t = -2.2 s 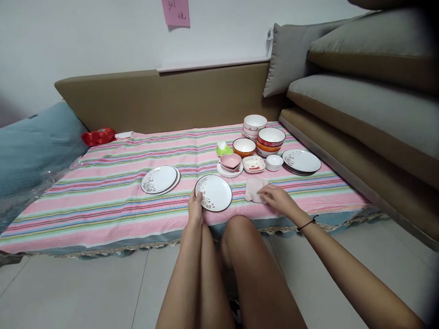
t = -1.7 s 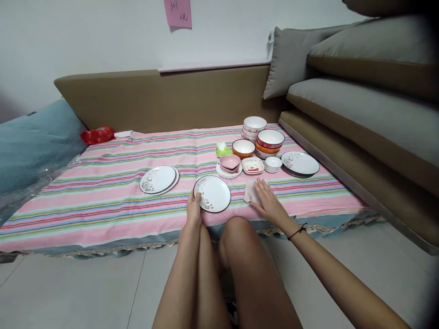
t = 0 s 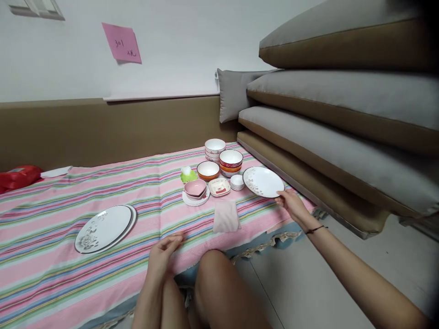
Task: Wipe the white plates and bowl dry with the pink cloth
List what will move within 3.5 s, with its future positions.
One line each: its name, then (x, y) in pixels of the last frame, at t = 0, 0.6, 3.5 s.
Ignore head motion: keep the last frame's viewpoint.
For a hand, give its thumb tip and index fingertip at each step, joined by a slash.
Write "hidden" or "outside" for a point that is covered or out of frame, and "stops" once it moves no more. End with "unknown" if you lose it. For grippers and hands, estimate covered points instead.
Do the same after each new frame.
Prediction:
left hand: (182, 237)/(181, 239) (170, 232)/(168, 239) (175, 232)/(173, 237)
right hand: (274, 192)/(277, 192) (270, 181)/(271, 178) (247, 170)/(247, 166)

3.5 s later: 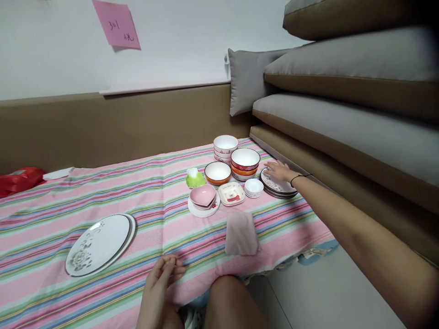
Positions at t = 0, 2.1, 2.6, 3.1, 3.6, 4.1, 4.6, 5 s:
white floral plate with dark rim: (279, 181) (286, 190) stops
white floral plate with dark rim: (98, 245) (98, 245) (100, 254) (95, 253) (184, 252) (196, 256) (194, 257) (198, 254)
left hand: (178, 258)/(177, 259) (192, 323)/(203, 286) (109, 277)/(111, 272) (90, 280)/(100, 272) (182, 290)/(189, 288) (176, 268)/(177, 279) (171, 269)/(170, 271) (171, 272)/(173, 269)
right hand: (263, 171)/(263, 166) (203, 273)/(196, 257) (185, 277)/(176, 266) (185, 271)/(180, 264) (213, 246)/(205, 234) (212, 250)/(214, 232) (207, 261)/(207, 240) (249, 234)/(256, 227)

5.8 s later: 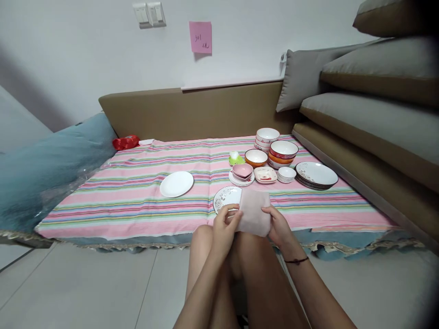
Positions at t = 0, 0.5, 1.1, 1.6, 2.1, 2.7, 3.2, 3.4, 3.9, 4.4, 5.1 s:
pink cloth: (254, 212) (250, 231) (248, 244) (245, 237) (243, 207) (224, 202) (242, 220) (240, 206) (238, 202) (238, 203) (243, 207)
left hand: (241, 212)/(240, 209) (241, 224)/(237, 220) (238, 232)/(239, 229) (242, 235)/(237, 227) unknown
right hand: (261, 207)/(256, 202) (250, 224)/(248, 219) (255, 239)/(248, 236) (259, 236)/(251, 228) (240, 209)/(241, 204) (231, 201)/(225, 202) (248, 218)/(240, 222) (238, 205)/(240, 200) (240, 198)/(242, 198) (244, 202)/(244, 199) (245, 200)/(247, 197)

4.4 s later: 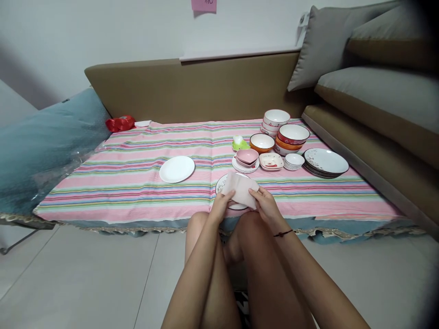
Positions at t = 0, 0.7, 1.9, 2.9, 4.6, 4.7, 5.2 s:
pink cloth: (241, 190) (246, 194) (243, 203) (242, 196) (232, 204) (240, 206) (235, 203)
left hand: (238, 192)/(237, 186) (242, 196)/(239, 191) (218, 197)/(217, 196) (218, 197)/(217, 196) (219, 196)/(219, 192) (219, 197)/(219, 195) (218, 193)/(218, 196)
right hand: (248, 190)/(248, 186) (249, 187)/(250, 184) (255, 216)/(237, 204) (245, 216)/(238, 201) (228, 215)/(220, 201) (239, 217)/(229, 203) (231, 217)/(223, 201)

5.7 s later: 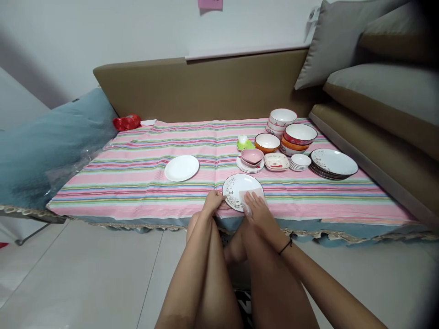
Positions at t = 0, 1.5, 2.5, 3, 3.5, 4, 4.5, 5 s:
pink cloth: (250, 198) (243, 202) (257, 195) (246, 203) (239, 200) (246, 194) (258, 199) (247, 206)
right hand: (245, 208)/(241, 194) (242, 213)/(234, 200) (253, 203)/(248, 193) (246, 210)/(237, 200) (237, 208)/(229, 197) (240, 204)/(236, 193) (254, 208)/(247, 197) (248, 217)/(237, 206)

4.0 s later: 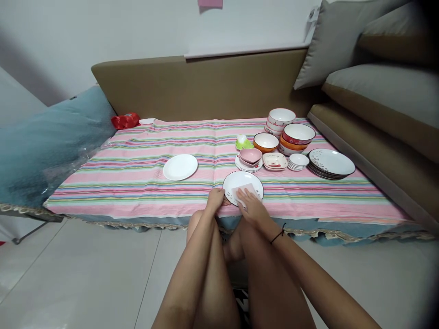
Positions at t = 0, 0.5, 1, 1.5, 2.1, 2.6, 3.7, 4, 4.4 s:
pink cloth: (244, 194) (257, 198) (245, 205) (238, 200) (253, 199) (257, 191) (235, 195) (247, 205) (252, 185)
left hand: (225, 192)/(229, 197) (224, 192)/(229, 196) (224, 192)/(227, 196) (224, 191)/(227, 195) (224, 190)/(229, 195) (224, 187)/(228, 194) (222, 183)/(229, 188) (225, 190)/(230, 184) (224, 190)/(229, 182)
right hand: (239, 204)/(234, 192) (252, 208)/(246, 196) (246, 216)/(236, 205) (234, 209)/(229, 195) (247, 208)/(243, 195) (253, 200)/(249, 191) (229, 205)/(222, 195) (249, 214)/(237, 204) (246, 192)/(245, 182)

